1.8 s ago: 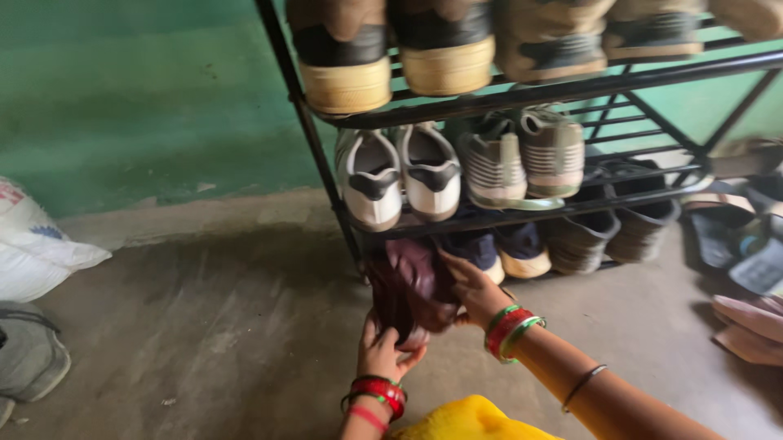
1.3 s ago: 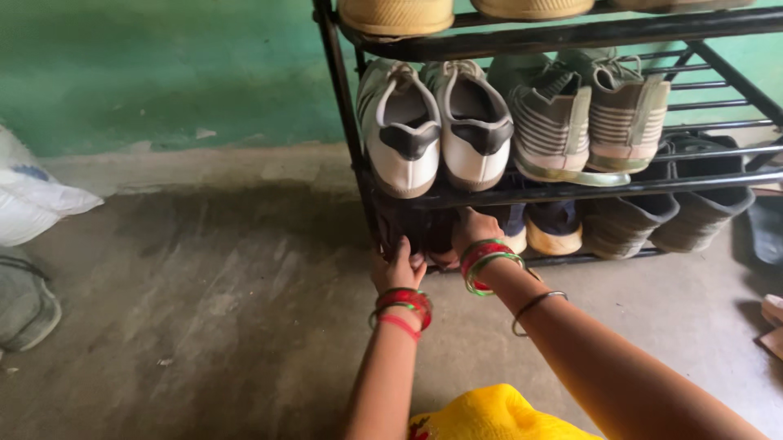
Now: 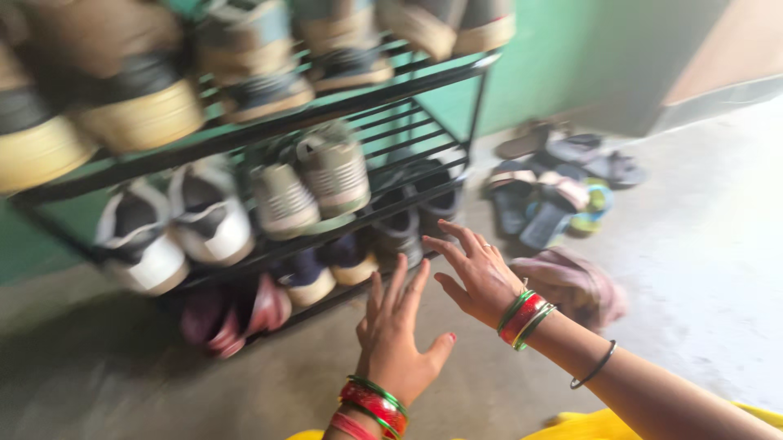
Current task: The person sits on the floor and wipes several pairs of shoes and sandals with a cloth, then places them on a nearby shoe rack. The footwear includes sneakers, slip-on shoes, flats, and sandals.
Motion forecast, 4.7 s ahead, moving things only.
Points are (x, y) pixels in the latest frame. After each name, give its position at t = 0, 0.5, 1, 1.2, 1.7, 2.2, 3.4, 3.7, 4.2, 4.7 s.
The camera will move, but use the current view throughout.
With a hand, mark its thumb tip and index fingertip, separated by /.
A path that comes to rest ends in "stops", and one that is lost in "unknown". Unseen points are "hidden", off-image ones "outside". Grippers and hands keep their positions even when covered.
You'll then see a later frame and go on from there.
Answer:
black sandal with cream and brown strap: (509, 196) (509, 196) (509, 196) (509, 196) (502, 198) (486, 262) (438, 310) (435, 305) (451, 306) (450, 322)
black sandal with cream and brown strap: (553, 208) (553, 208) (553, 208) (553, 208) (544, 199) (535, 266) (497, 356) (497, 356) (497, 356) (512, 345)
pink cloth: (573, 285) (573, 285) (573, 285) (573, 285) (573, 285) (573, 285) (535, 279) (506, 312) (516, 295) (528, 283)
left hand: (451, 342)/(426, 257) (533, 316)/(520, 256) (485, 257)/(497, 231) (493, 242)/(503, 214) (479, 292)/(491, 228) (473, 372)/(486, 305) (457, 338)/(440, 328) (476, 346)/(453, 326) (477, 352)/(464, 327) (505, 379)/(502, 341)
right hand: (436, 279)/(427, 236) (538, 279)/(514, 257) (507, 256)/(516, 218) (508, 256)/(510, 219) (519, 271)/(508, 251) (528, 338)/(513, 310) (550, 287)/(553, 255) (521, 318)/(517, 303) (529, 322)/(525, 276) (540, 317)/(517, 288)

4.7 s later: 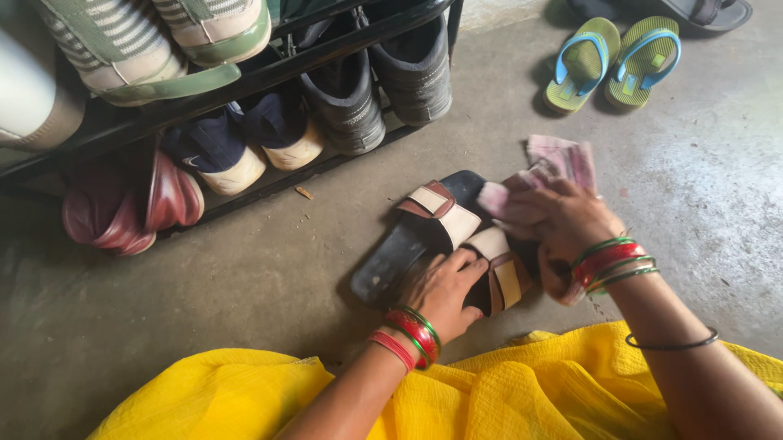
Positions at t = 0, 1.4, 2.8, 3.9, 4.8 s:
black sandal with cream and brown strap: (420, 235) (436, 200) (451, 197) (441, 197) (441, 197)
black sandal with cream and brown strap: (495, 279) (485, 272) (493, 256) (519, 216) (514, 244)
pink cloth: (541, 189) (493, 177) (543, 204) (468, 211) (495, 273)
left hand: (477, 313)/(484, 267) (446, 293)/(438, 229) (466, 299)/(456, 252) (419, 269)/(416, 236) (436, 334)/(436, 270)
right hand: (546, 235)/(524, 194) (506, 217)/(483, 193) (554, 225)/(529, 220) (454, 260)/(442, 242) (486, 333)/(473, 282)

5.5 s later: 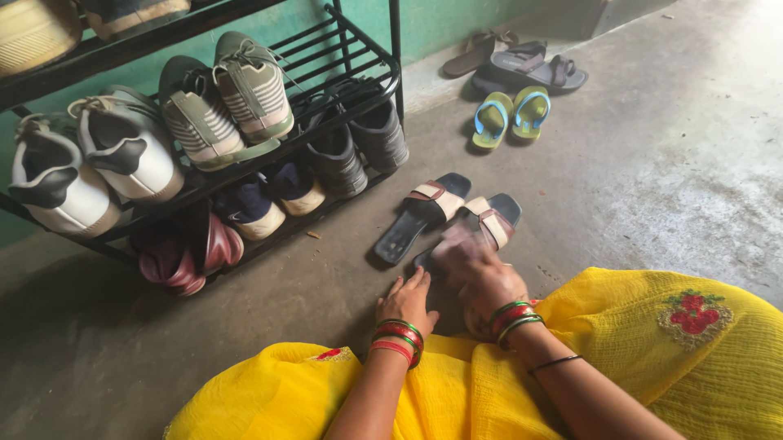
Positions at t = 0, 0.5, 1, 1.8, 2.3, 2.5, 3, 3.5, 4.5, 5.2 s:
black sandal with cream and brown strap: (421, 216) (421, 216) (421, 216) (421, 216) (421, 216) (421, 216) (421, 216) (419, 216) (447, 197) (450, 196)
black sandal with cream and brown strap: (477, 230) (479, 233) (484, 231) (457, 246) (459, 247) (459, 245) (457, 273) stops
pink cloth: (460, 249) (451, 255) (453, 254) (501, 232) (506, 213) (514, 205) (520, 181) (492, 188) (451, 199) (439, 202)
left hand: (435, 318)/(427, 275) (437, 314)/(427, 273) (437, 314)/(429, 274) (438, 307)/(430, 272) (438, 288)/(438, 264) (438, 282)/(438, 263) (417, 264)/(401, 234) (418, 264)/(388, 236) (439, 244)/(414, 212) (438, 244)/(412, 214)
right hand: (466, 293)/(440, 259) (463, 297)/(446, 264) (459, 302)/(454, 262) (518, 251)/(495, 230) (512, 246)/(493, 213) (514, 244)/(490, 207) (513, 209)/(508, 178) (497, 212)/(485, 182) (466, 228)/(440, 214) (457, 238)/(433, 227)

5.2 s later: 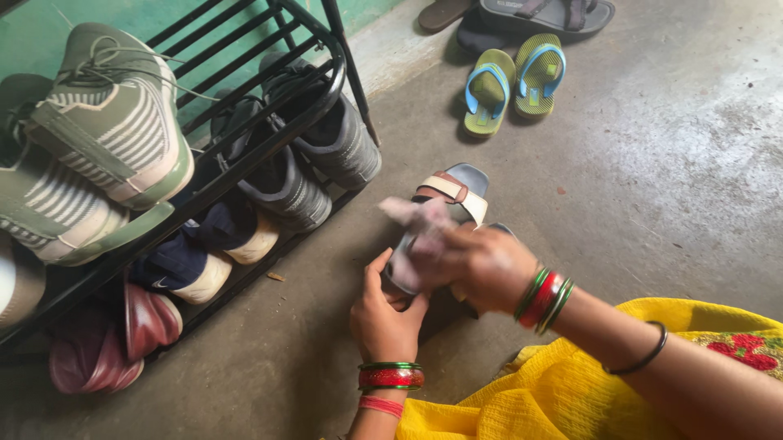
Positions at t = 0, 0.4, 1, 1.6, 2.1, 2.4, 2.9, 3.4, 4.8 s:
black sandal with cream and brown strap: (440, 218) (434, 219) (413, 235) (390, 256) (410, 253) (408, 255) (400, 259) (408, 251) hidden
pink cloth: (425, 232) (414, 257) (504, 179) (445, 220) (508, 295) (524, 152) (507, 191) (552, 159) (412, 263)
left hand: (429, 289)/(390, 251) (418, 290)/(382, 258) (383, 299)/(358, 262) (428, 357)/(391, 281) (424, 355)/(409, 314) (421, 352)/(406, 311) (423, 351)/(397, 314) (429, 348)/(399, 313) (431, 339)/(399, 305)
right hand: (454, 281)/(419, 270) (450, 298)/(408, 284) (493, 207)/(479, 180) (474, 270)/(449, 222) (527, 306)/(499, 285) (548, 247)/(545, 208) (496, 246)/(463, 226) (565, 214)/(547, 167) (486, 230)/(460, 205)

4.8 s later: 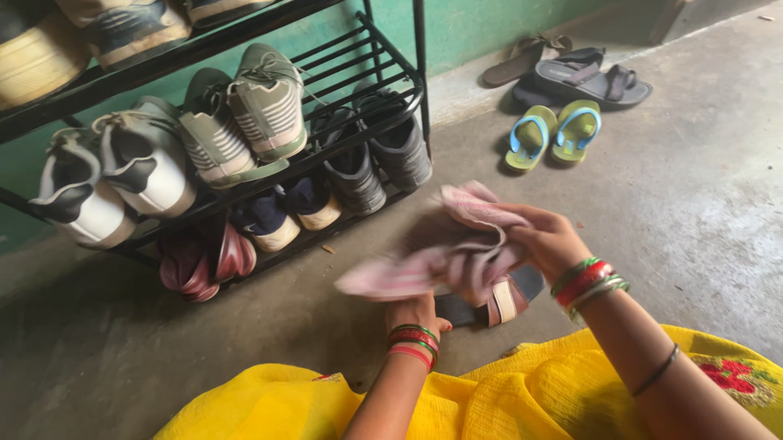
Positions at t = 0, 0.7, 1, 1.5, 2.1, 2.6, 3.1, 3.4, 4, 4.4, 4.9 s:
black sandal with cream and brown strap: hidden (405, 271) (441, 250) (413, 269) (442, 248) (442, 251) (443, 248) (445, 254) stops
black sandal with cream and brown strap: (492, 302) (492, 302) (492, 302) (492, 302) (492, 302) (492, 302) (484, 293) (491, 291) (510, 268) (511, 263) (512, 243)
pink cloth: (447, 248) (477, 254) (524, 265) (467, 241) (576, 151) (557, 173) (613, 217) stops
left hand: (448, 327)/(425, 295) (429, 318)/(418, 294) (444, 333)/(424, 302) (444, 328)/(437, 299) (445, 326)/(438, 294) (446, 328)/(438, 295) (446, 329)/(437, 292) (466, 351)/(453, 311) (455, 310)/(426, 276) (473, 313)/(427, 266) (465, 294)/(421, 270)
right hand: (510, 229)/(493, 208) (526, 234)/(499, 215) (562, 217)/(554, 215) (500, 252)/(481, 210) (580, 208)/(595, 170) (607, 179)/(588, 168) (473, 312)/(513, 259) (500, 300)/(514, 237) (477, 315)/(542, 261) (489, 314)/(556, 259) (498, 267)/(539, 250)

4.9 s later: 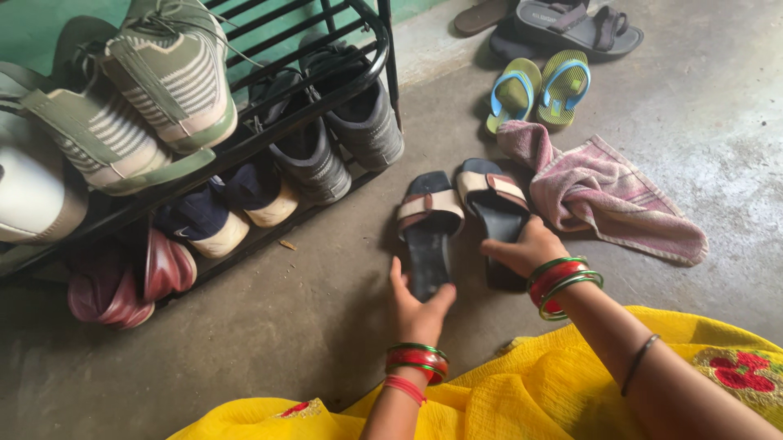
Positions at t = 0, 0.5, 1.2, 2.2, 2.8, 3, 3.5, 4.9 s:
black sandal with cream and brown strap: (429, 232) (440, 223) (360, 145) (236, 10) (256, 25) stops
black sandal with cream and brown strap: (498, 218) (497, 204) (505, 108) outside outside stops
pair of green flip-flops with blue straps: (538, 92) (538, 92) (538, 92) (538, 92) (538, 92) (538, 92) (538, 92) (486, 230)
left hand: (449, 284)/(396, 257) (442, 267)/(442, 249) (374, 236)/(359, 182) (295, 109)/(241, 36) (265, 88)/(246, 50) (306, 129)/(254, 57) (462, 240)/(441, 153) (433, 280)/(426, 245)
right hand: (484, 248)/(528, 224) (500, 218)/(491, 210) (552, 168)/(525, 113) (304, 82)/outside (373, 77)/outside (377, 134)/(341, 31) (525, 159)/(534, 95) (499, 261)/(497, 260)

